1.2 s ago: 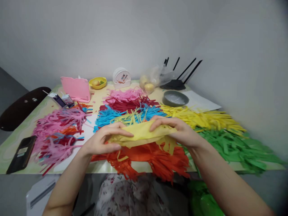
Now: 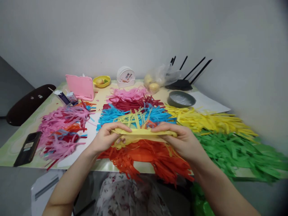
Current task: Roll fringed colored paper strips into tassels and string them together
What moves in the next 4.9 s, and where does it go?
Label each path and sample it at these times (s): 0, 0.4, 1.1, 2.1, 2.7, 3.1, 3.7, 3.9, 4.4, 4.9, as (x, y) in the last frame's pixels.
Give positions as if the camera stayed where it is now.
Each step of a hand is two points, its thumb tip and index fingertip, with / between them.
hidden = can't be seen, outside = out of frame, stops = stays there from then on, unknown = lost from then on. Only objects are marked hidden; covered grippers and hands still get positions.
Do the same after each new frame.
yellow fringed paper strip: (142, 134) (142, 135) (140, 132) (140, 133) (139, 133) (138, 136) (139, 135) (135, 137) (130, 118) (125, 115)
left hand: (123, 135)/(130, 132) (121, 135)/(126, 138) (125, 132)/(125, 125) (126, 135)/(128, 131) (127, 132)/(131, 131) (125, 137)/(130, 140) (129, 134)/(133, 136) (128, 135)/(134, 134) (131, 115)/(133, 112) (112, 98)/(114, 98)
right hand: (156, 133)/(151, 133) (160, 137)/(158, 138) (155, 132)/(151, 122) (153, 133)/(149, 128) (150, 131)/(148, 131) (152, 135)/(149, 138) (146, 136)/(137, 132) (134, 136)/(133, 141) (130, 117)/(129, 114) (175, 90)/(175, 91)

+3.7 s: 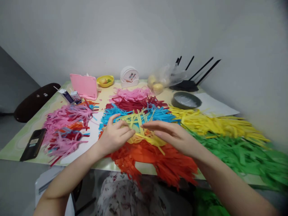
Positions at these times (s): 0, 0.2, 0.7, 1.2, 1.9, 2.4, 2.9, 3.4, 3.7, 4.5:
yellow fringed paper strip: (142, 136) (138, 137) (136, 115) (129, 112) (132, 111) (130, 125) (131, 135) (131, 138) (127, 140) (62, 113)
left hand: (131, 134)/(136, 137) (130, 135)/(136, 135) (134, 115)/(136, 113) (116, 98)/(117, 98) (129, 106)/(128, 108) (131, 121)/(132, 123) (131, 130)/(131, 130) (131, 134)/(130, 133) (133, 136)/(132, 134) (79, 110)/(79, 111)
right hand: (149, 137)/(140, 133) (137, 136)/(136, 141) (133, 117)/(132, 114) (180, 91)/(180, 92) (156, 96)/(158, 98) (134, 119)/(136, 120) (134, 128)/(135, 128) (133, 132)/(133, 131) (134, 132)/(135, 134) (141, 132)/(140, 135)

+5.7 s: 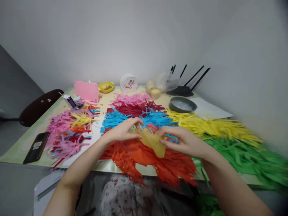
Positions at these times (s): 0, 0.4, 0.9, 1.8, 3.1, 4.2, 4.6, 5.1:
yellow fringed paper strip: (152, 141) (148, 133) (135, 134) (132, 125) (139, 124) (133, 126) (138, 129) (139, 125)
left hand: (143, 137)/(142, 131) (135, 129)/(135, 128) (130, 129)/(124, 131) (126, 124)/(124, 124) (123, 122)/(121, 122) (121, 131)/(123, 126) (134, 133)/(126, 136) (126, 125)/(128, 125)
right hand: (160, 140)/(159, 142) (146, 137)/(138, 127) (142, 131)/(144, 131) (140, 129)/(142, 127) (158, 128)/(155, 127) (145, 126)/(146, 129) (146, 131)/(149, 133) (151, 127)/(149, 125)

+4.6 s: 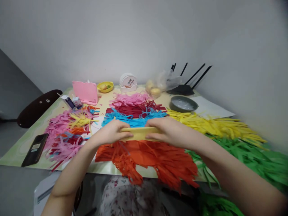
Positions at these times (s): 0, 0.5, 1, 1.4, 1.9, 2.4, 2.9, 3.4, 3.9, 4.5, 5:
yellow fringed paper strip: (139, 133) (139, 130) (138, 130) (139, 132) (140, 132) (140, 132) (139, 132) (139, 132) (143, 138) (139, 132) (142, 117)
left hand: (134, 135)/(126, 139) (126, 127)/(128, 127) (123, 128)/(122, 133) (128, 131)/(128, 129) (128, 130)/(130, 130) (130, 130)/(126, 132) (131, 130)/(132, 131) (129, 131)/(132, 133) (140, 138)/(141, 140) (133, 130)/(138, 130) (140, 112)/(142, 111)
right hand: (146, 134)/(150, 135) (152, 129)/(150, 127) (154, 130)/(152, 133) (152, 133)/(148, 129) (154, 132)/(151, 131) (152, 133)/(151, 135) (151, 132)/(148, 132) (151, 131)/(148, 134) (155, 141)/(147, 144) (140, 135)/(138, 136) (146, 112)/(143, 112)

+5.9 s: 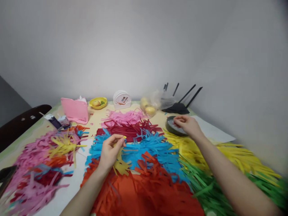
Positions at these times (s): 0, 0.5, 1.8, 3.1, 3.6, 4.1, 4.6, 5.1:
yellow fringed paper strip: (121, 158) outside outside outside outside hidden hidden hidden
left hand: (126, 138)/(126, 139) (131, 172)/(132, 172) (129, 197)/(125, 192) (59, 206)/(63, 201) (57, 190)/(60, 188) (118, 183)/(118, 174) outside/(271, 215) outside/(265, 207)
right hand: (172, 120)/(173, 122) (140, 177)/(139, 173) (126, 190)/(129, 192) (111, 206)/(109, 203) (126, 207)/(125, 198) outside outside/(282, 215) outside

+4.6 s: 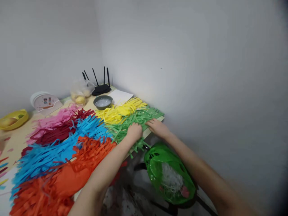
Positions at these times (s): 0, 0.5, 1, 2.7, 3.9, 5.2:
green fringed paper strip: hidden (145, 123) (146, 123) (44, 146) (51, 165) (61, 148)
left hand: (142, 131)/(141, 129) (144, 131)/(140, 127) (146, 130)/(141, 126) (20, 159)/(26, 157) (45, 178)/(48, 175) (41, 189)/(43, 191)

